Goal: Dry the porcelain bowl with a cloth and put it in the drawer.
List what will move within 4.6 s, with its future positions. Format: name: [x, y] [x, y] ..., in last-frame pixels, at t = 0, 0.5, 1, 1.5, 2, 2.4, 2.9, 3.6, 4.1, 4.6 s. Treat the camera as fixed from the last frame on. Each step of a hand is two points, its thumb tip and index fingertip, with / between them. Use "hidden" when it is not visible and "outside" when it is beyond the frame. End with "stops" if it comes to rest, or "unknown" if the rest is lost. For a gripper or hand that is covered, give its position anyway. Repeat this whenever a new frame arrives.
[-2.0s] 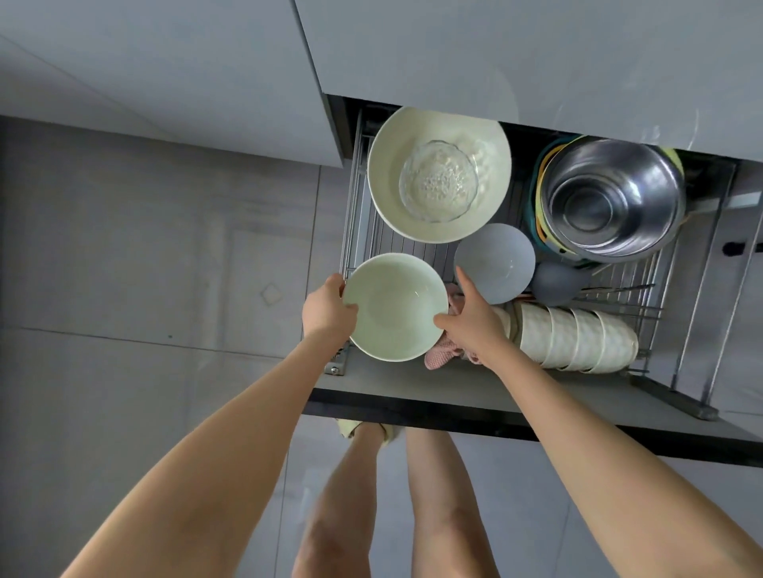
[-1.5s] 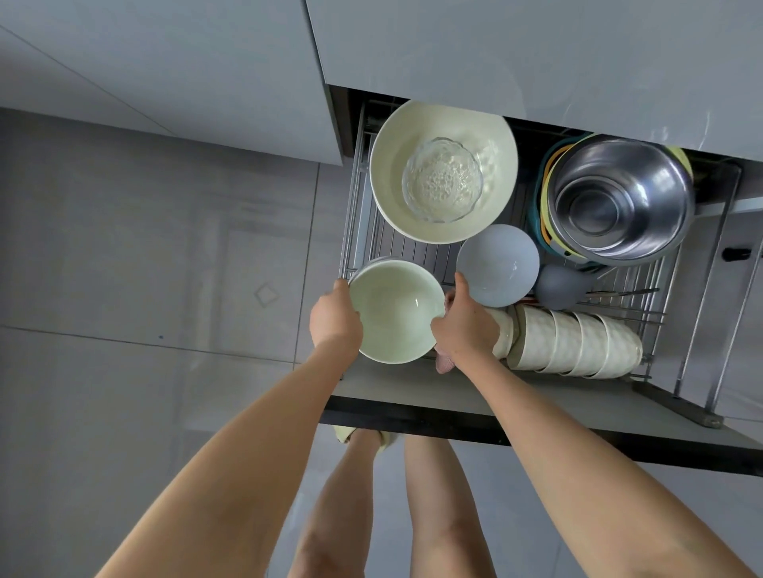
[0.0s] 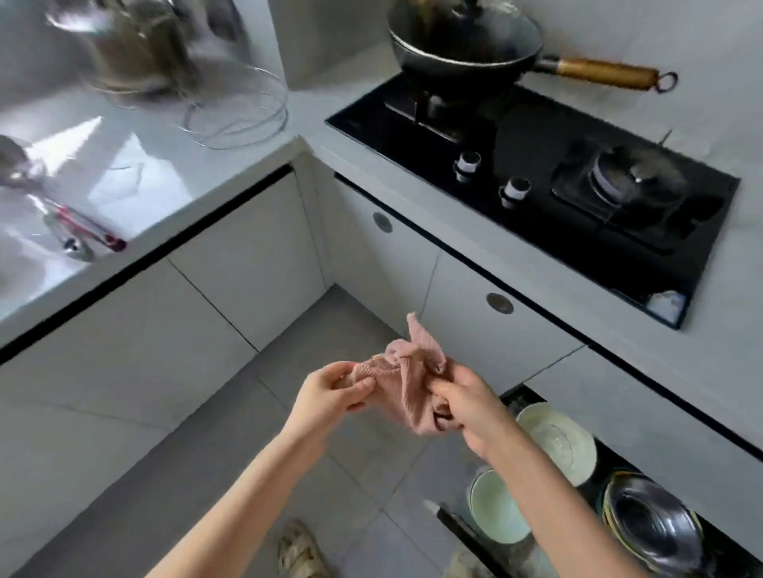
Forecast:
pink dish cloth: [405, 379] outside outside outside outside outside outside outside outside outside
left hand: [378, 386]/[378, 376] outside outside unknown
right hand: [424, 386]/[413, 378] outside outside outside outside outside outside outside outside outside

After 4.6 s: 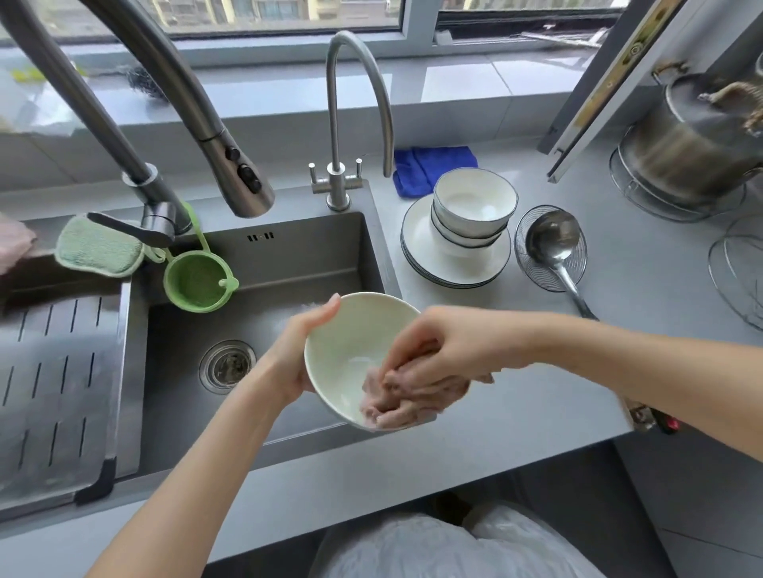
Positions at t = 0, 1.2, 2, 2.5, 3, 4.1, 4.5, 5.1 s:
pale green porcelain bowl: [367, 360] [403, 295] [446, 235] [445, 173] [536, 269] hidden hidden outside
pink dish cloth: [408, 396] [369, 332] [449, 116] [461, 268] [590, 330] outside outside outside
left hand: [344, 298]/[364, 321] [359, 256]/[396, 296] [391, 279]/[410, 254] [400, 218]/[405, 202] [444, 269]/[465, 265] outside outside outside
right hand: [399, 378]/[378, 387] [373, 344]/[364, 356] [479, 100]/[447, 115] [478, 191]/[438, 188] [599, 269]/[576, 258] unknown

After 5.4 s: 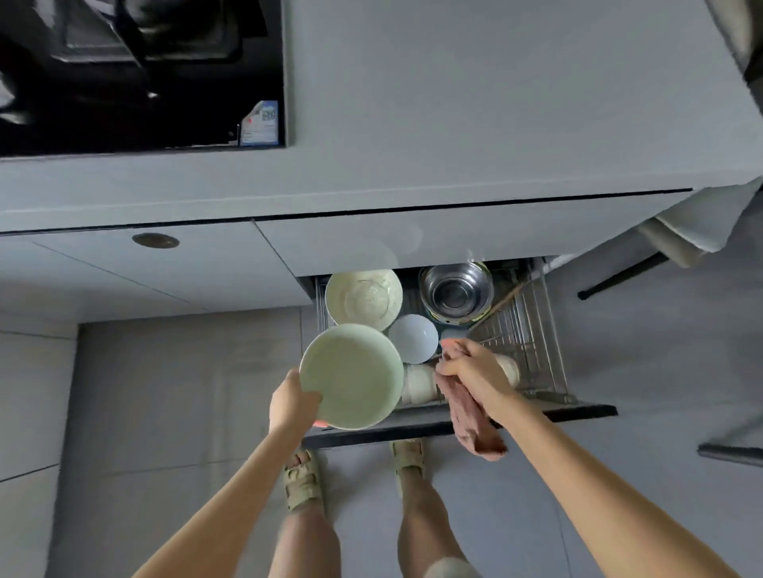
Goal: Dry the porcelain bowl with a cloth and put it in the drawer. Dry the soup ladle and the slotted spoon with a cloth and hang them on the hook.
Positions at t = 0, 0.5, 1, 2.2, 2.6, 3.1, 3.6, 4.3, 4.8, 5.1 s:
pink dish cloth: [467, 405] [413, 397] [403, 401] [389, 352] [340, 296] [355, 238] [366, 221] [382, 370] [302, 317] [210, 329]
grey wire-rack drawer with plates and small dishes: [459, 235] [459, 235] [459, 235] [459, 235] [459, 235] [490, 230] [490, 211] [474, 305] [416, 555] [416, 555]
left hand: [313, 400]/[311, 382] [332, 388]/[330, 375] [329, 385]/[325, 383] [315, 358]/[311, 355] [206, 296]/[215, 296] [231, 208]/[245, 208] [270, 177]/[283, 176] [288, 256]/[293, 258] [286, 279]/[289, 279] [180, 309]/[196, 309]
right hand: [436, 367]/[434, 346] [381, 375]/[388, 341] [378, 381]/[382, 361] [375, 323]/[381, 293] [356, 249]/[363, 249] [388, 212]/[372, 211] [391, 207]/[393, 195] [400, 321]/[396, 335] [278, 209]/[283, 259] [162, 224]/[175, 281]

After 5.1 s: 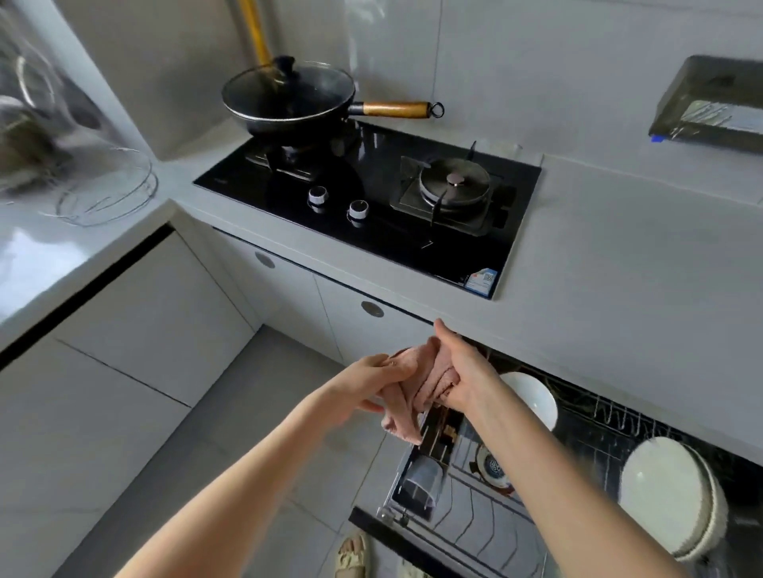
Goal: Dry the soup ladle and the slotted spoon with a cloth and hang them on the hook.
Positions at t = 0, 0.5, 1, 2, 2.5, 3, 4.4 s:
pink dish cloth: [417, 384] [237, 350] outside outside outside outside outside
left hand: [415, 365]/[409, 368] [192, 357]/[202, 353] outside outside outside outside outside
right hand: [430, 320]/[416, 349] [264, 322]/[259, 308] outside outside outside outside outside

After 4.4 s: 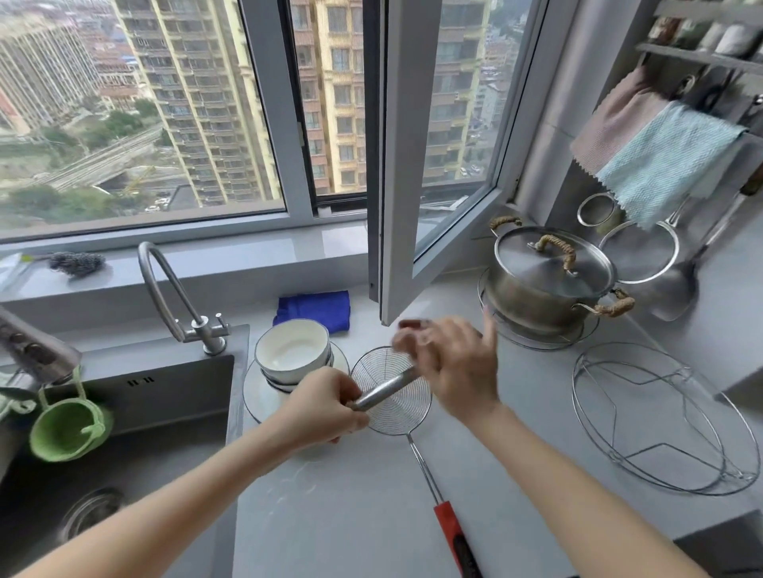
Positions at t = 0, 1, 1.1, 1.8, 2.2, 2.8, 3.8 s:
pink dish cloth: [420, 340] [516, 311] [518, 313] [416, 368] [482, 318] [527, 375] [746, 366]
steel soup ladle with wooden handle: [379, 393] [411, 329] [411, 329] [406, 385] [412, 394] [424, 357] outside
left hand: [361, 417]/[361, 418] [366, 372]/[365, 340] [360, 362]/[359, 335] [391, 390]/[399, 416] [389, 394]/[398, 429] [403, 357]/[394, 382] outside
right hand: [423, 332]/[425, 343] [517, 275]/[497, 283] [519, 275]/[499, 287] [419, 377]/[417, 364] [490, 318]/[508, 330] [526, 369]/[507, 320] [757, 323]/[749, 336]

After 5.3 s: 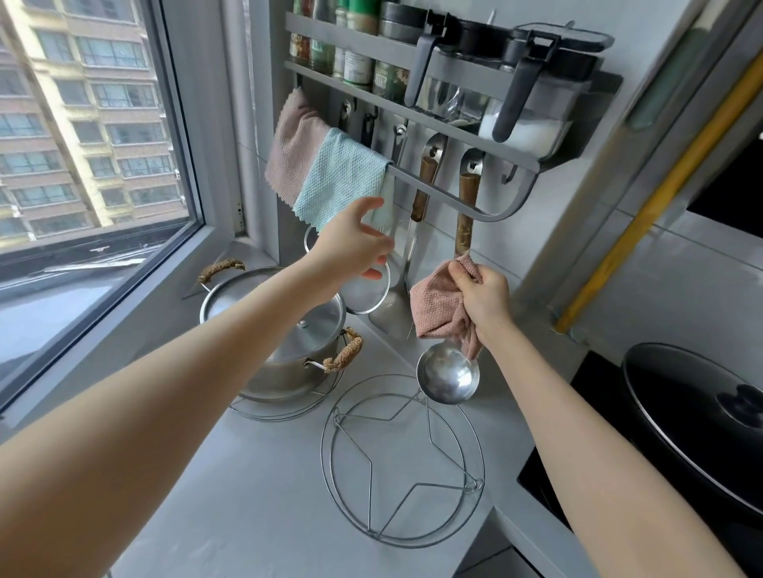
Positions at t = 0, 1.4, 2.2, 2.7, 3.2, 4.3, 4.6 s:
pink dish cloth: [444, 304] hidden hidden hidden hidden outside outside
steel soup ladle with wooden handle: [459, 277] hidden hidden hidden hidden [387, 346] [387, 346]

